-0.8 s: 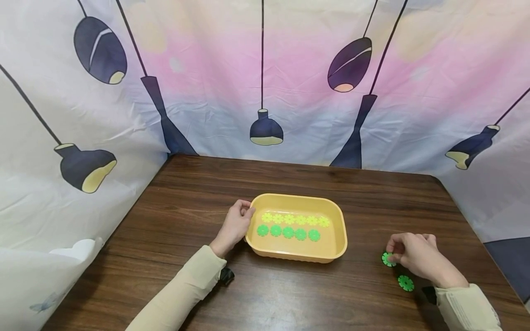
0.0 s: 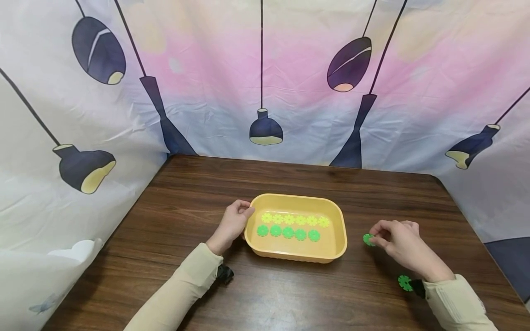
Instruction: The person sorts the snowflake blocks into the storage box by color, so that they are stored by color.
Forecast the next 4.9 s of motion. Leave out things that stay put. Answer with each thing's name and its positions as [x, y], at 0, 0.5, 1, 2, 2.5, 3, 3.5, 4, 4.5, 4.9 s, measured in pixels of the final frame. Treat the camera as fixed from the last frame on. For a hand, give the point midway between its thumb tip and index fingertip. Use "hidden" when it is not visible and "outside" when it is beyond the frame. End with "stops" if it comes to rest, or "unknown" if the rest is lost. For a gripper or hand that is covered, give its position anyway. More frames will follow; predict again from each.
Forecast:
green snowflake block: [369, 240] [356, 227] [349, 223] [326, 235] stops
right hand: [364, 241] [352, 231] [346, 227] [320, 235] [318, 233] [317, 228] [339, 225] [374, 254] [393, 276] [394, 277]

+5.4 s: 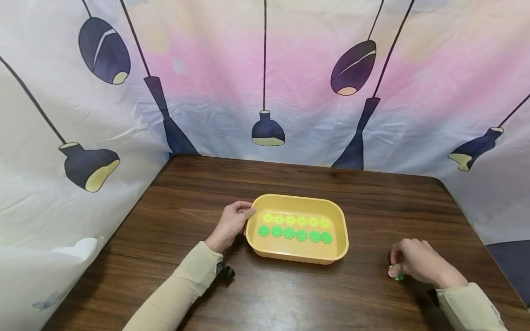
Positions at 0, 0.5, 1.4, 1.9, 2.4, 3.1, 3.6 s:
green snowflake block: [397, 274] [386, 263] [361, 222] [337, 220] [321, 234] [325, 232] [322, 248]
right hand: [386, 272] [378, 263] [357, 223] [334, 220] [317, 234] [319, 232] [315, 251]

